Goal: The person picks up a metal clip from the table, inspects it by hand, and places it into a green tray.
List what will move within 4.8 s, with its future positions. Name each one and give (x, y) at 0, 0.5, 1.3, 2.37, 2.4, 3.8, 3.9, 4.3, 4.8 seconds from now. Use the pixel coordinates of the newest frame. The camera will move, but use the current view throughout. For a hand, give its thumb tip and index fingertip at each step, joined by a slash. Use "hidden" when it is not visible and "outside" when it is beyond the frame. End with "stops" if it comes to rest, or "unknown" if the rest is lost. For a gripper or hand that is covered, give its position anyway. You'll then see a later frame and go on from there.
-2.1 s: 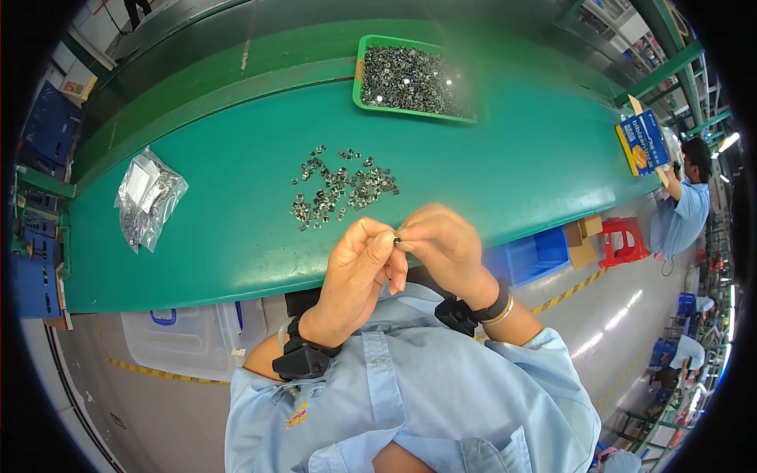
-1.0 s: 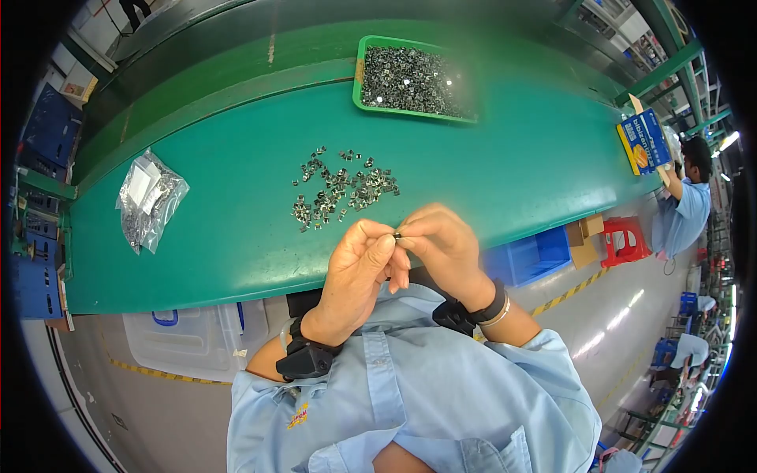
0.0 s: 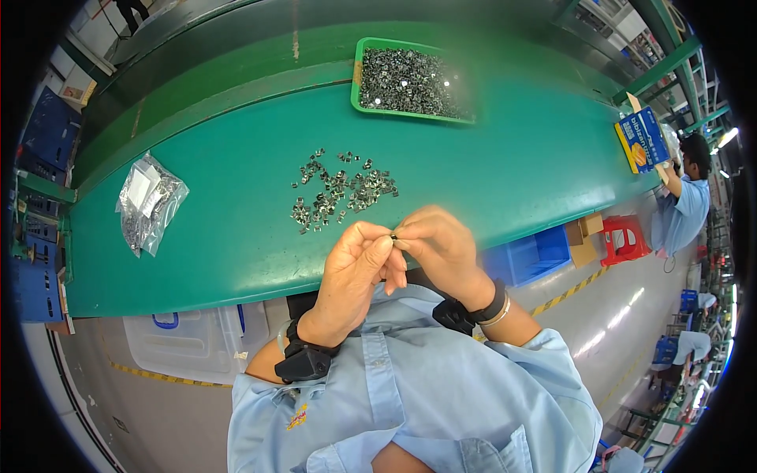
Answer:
small metal clip: hidden hidden (401, 197) (406, 232) (407, 233) (404, 250) (403, 251) (401, 242) hidden
left hand: (382, 239)/(391, 241) (372, 237)/(386, 222) (381, 217)/(392, 209) (386, 227)/(404, 231) (387, 228)/(404, 232) (389, 242)/(395, 251) (387, 243)/(392, 250) (388, 237)/(390, 245) (375, 232)/(386, 229)
right hand: (399, 241)/(404, 236) (439, 104)/(439, 99) (415, 200)/(411, 190) (414, 237)/(418, 226) (414, 238)/(417, 226) (408, 255)/(413, 246) (406, 254)/(410, 247) (403, 249)/(408, 241) (435, 131)/(436, 127)

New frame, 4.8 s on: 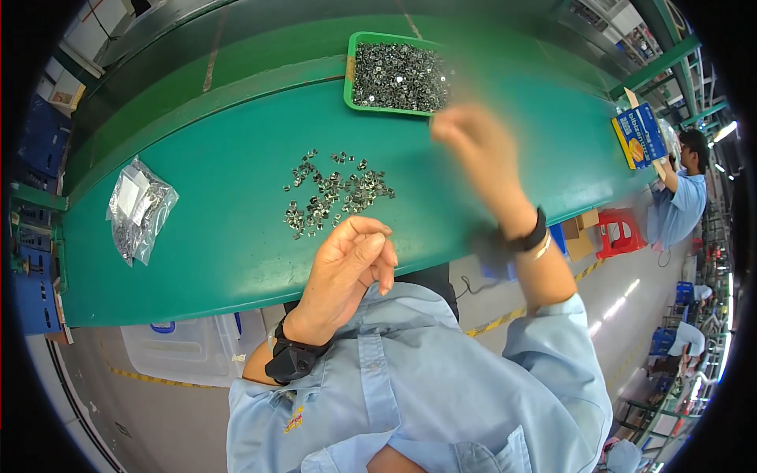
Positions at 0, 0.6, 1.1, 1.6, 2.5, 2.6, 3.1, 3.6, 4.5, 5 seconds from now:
small metal clip: hidden (393, 195) (409, 218) (406, 245) (403, 252) (404, 257) (407, 254) (406, 259) hidden hidden
left hand: (374, 236)/(386, 233) (373, 241)/(386, 235) (384, 234)/(394, 228) (391, 240)/(402, 242) (390, 248)/(395, 251) (392, 251)/(397, 257) (390, 246)/(397, 256) (394, 254)/(398, 260) (367, 237)/(380, 229) (368, 242)/(382, 232)
right hand: (436, 129)/(437, 125) (405, 202)/(404, 192) (422, 222)/(424, 211) (415, 251)/(420, 239) (410, 257)/(413, 247) unknown

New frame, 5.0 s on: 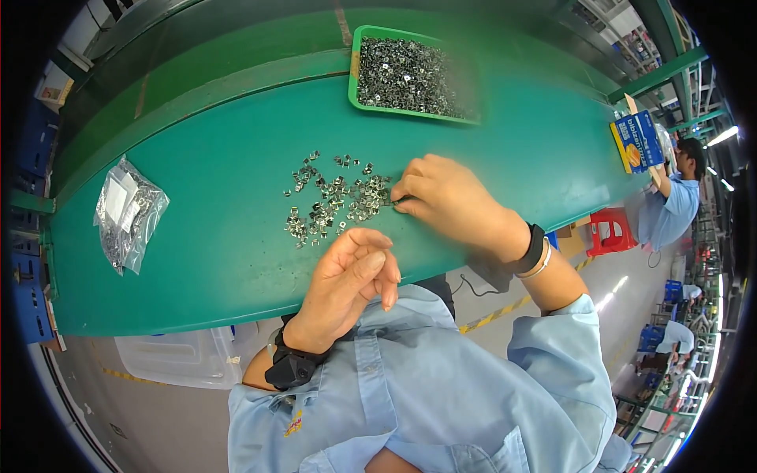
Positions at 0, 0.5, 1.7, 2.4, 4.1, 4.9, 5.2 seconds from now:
small metal clip: (394, 203) (406, 236) (414, 258) (418, 272) hidden hidden hidden
small metal clip: hidden hidden hidden hidden hidden (404, 178) (408, 231)
left hand: (374, 253)/(387, 243) (391, 246)/(404, 239) (403, 261)/(411, 259) (409, 270)/(411, 273) (397, 248)/(406, 252) (384, 260)/(397, 257) (391, 242)/(402, 240)
right hand: (406, 206)/(402, 195) (415, 244)/(417, 232) unknown

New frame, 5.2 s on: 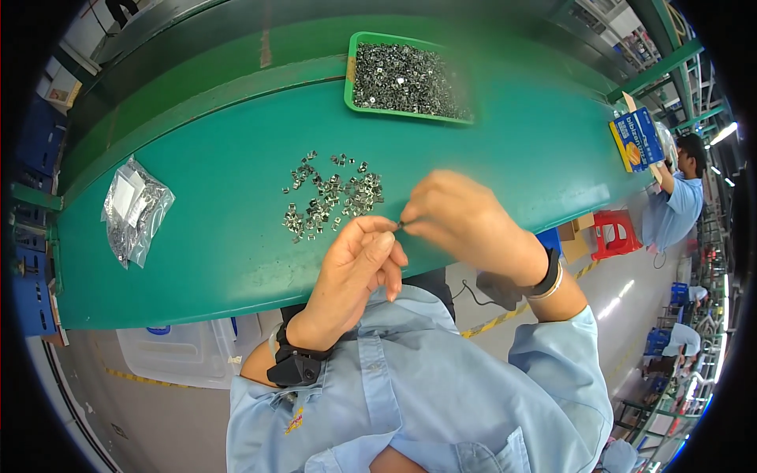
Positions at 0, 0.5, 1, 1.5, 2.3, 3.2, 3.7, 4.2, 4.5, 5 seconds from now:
small metal clip: (401, 225) (401, 251) (404, 252) (410, 258) (410, 261) hidden hidden hidden hidden hidden
small metal clip: hidden hidden hidden hidden hidden hidden (378, 179) (400, 221) (400, 244) (398, 248)
left hand: (384, 234)/(396, 233) (387, 249)/(401, 250) (390, 251)/(400, 253) (399, 253)/(402, 259) (397, 257)/(400, 264) (385, 241)/(398, 234) (385, 249)/(399, 241) (388, 231)/(399, 225) (388, 238)/(403, 239) (383, 242)/(397, 251)
right hand: (417, 227)/(416, 213) (410, 258)/(412, 246) (409, 259)/(413, 246) (413, 263)/(417, 251) (413, 267)/(417, 260) (449, 163)/(451, 156) (391, 181)/(382, 170) (415, 226)/(412, 213) (412, 253)/(411, 237) (407, 254)/(412, 243)

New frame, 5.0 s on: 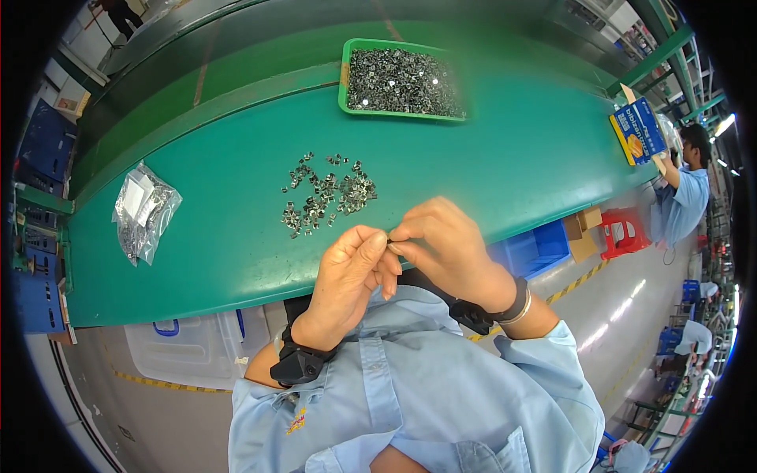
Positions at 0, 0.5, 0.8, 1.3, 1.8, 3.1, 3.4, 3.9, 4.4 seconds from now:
small metal clip: (389, 241) (392, 246) (395, 248) (401, 251) (399, 252) hidden hidden hidden hidden
small metal clip: hidden hidden hidden hidden hidden hidden (361, 164) (382, 190) (399, 230)
left hand: (374, 235)/(389, 245) (376, 237)/(390, 248) (381, 241)/(391, 249) (388, 246)/(396, 250) (384, 246)/(392, 254) (372, 234)/(383, 231) (376, 242)/(389, 238) (370, 220)/(384, 218) (389, 234)/(391, 233)
right hand: (399, 247)/(401, 235) (401, 252)/(403, 239) (403, 253)/(403, 241) (406, 256)/(408, 245) (406, 256)/(409, 248) (430, 111)/(429, 100) (375, 162)/(367, 152) (399, 193)/(394, 183) (408, 237)/(407, 223)

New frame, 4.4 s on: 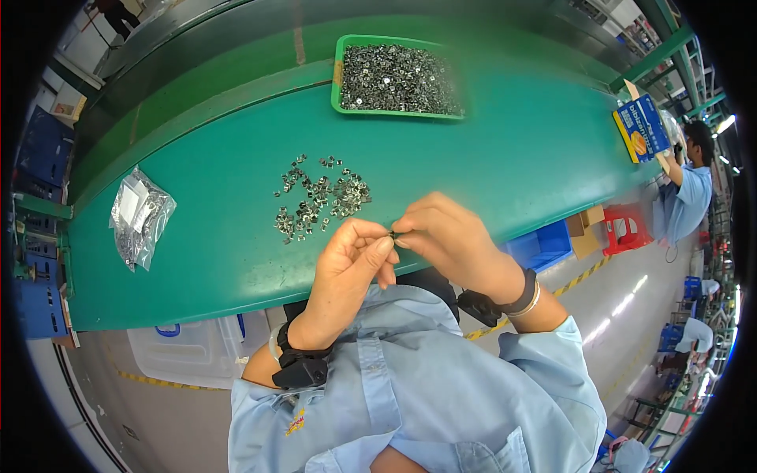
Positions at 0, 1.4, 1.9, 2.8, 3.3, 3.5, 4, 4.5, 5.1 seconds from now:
small metal clip: (394, 235) (399, 253) (393, 255) hidden hidden hidden hidden hidden hidden
small metal clip: hidden hidden hidden hidden (339, 162) (351, 174) (379, 239) (385, 246) (382, 249)
left hand: (384, 240)/(387, 239) (386, 250)/(389, 258) (376, 251)/(386, 257) (366, 247)/(378, 246) (367, 251)/(380, 251) (359, 243)/(375, 241) (366, 242)/(380, 240) (372, 247)/(384, 248) (368, 247)/(377, 254)
right hand: (404, 242)/(402, 228) (404, 261)/(404, 250) (400, 262)/(403, 252) (445, 100)/(447, 95) (350, 166)/(344, 158) (362, 178)/(356, 170) (386, 246)/(381, 234) (392, 254)/(392, 242) (390, 257)/(392, 245)

